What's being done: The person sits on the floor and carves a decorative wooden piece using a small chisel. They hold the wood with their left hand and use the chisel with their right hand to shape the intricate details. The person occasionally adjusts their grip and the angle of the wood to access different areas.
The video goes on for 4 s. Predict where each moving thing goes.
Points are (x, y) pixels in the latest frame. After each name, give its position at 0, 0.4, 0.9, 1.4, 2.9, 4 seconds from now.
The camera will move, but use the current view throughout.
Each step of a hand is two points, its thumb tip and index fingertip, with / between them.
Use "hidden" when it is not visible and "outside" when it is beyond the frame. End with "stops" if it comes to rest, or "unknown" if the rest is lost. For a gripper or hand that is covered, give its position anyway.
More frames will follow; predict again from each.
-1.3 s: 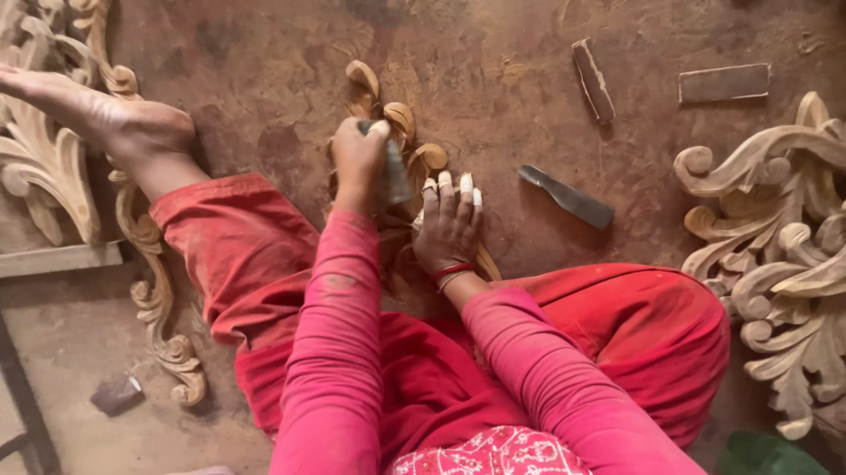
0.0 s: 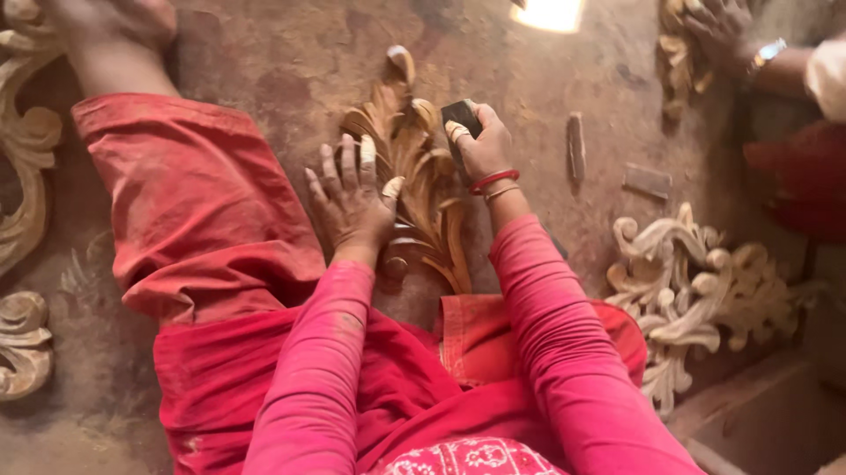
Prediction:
dark folded sandpaper piece: (459, 123) (452, 98) (448, 111) (419, 131) (418, 82) (535, 108)
left hand: (400, 181)/(365, 140) (411, 176)/(375, 134) (412, 173)/(371, 131) (422, 179)/(361, 130) (432, 177)/(368, 125) (420, 172)/(379, 131)
right hand: (447, 122)/(460, 106) (441, 101)/(452, 88) (437, 98)/(443, 87) (411, 137)/(420, 121) (400, 86)/(414, 77) (512, 93)/(533, 81)

